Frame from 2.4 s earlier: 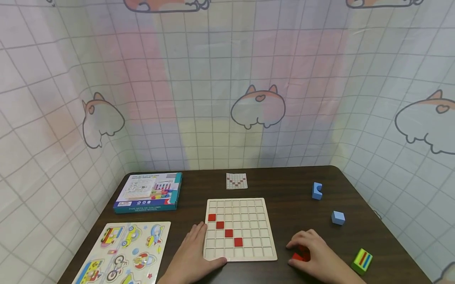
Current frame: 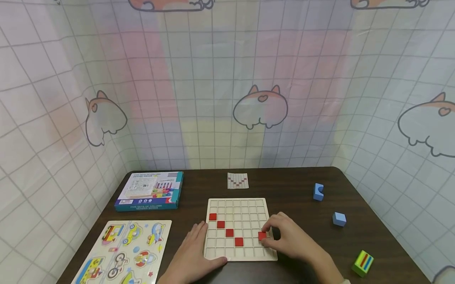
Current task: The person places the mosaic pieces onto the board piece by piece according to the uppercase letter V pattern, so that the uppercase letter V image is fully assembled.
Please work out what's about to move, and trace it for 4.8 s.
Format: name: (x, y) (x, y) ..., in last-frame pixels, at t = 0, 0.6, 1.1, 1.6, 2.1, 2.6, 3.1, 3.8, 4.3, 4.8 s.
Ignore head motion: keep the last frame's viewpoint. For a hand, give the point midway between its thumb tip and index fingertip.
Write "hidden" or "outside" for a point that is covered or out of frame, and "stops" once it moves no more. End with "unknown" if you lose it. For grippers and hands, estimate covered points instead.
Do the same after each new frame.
red square mosaic tile: (262, 235) (250, 233) stops
right hand: (259, 234) (248, 230) (244, 230) (247, 225) (260, 228) (270, 231) (281, 235) (292, 241) (297, 244) (295, 242)

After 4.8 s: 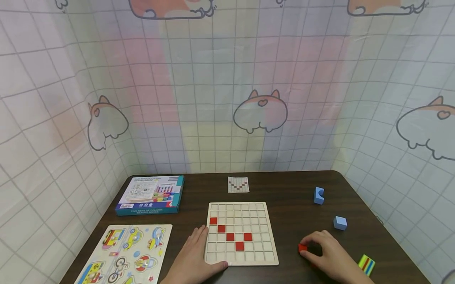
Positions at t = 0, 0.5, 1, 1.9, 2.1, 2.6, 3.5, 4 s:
red square mosaic tile: (303, 248) (296, 244) (287, 239) (270, 229) (265, 227) (257, 228) stops
right hand: (296, 245) (289, 240) (281, 235) (265, 226) (261, 225) (253, 226) (253, 224) (261, 225)

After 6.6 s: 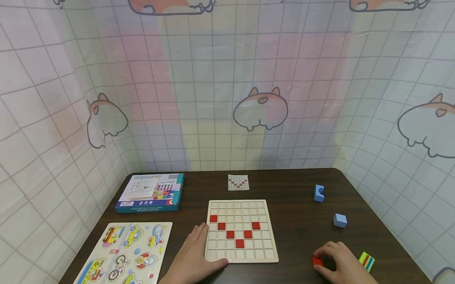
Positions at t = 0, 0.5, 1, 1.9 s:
red square mosaic tile: (317, 261) (314, 259) (301, 247) (283, 227)
right hand: (309, 257) (306, 256) (293, 245) (277, 225)

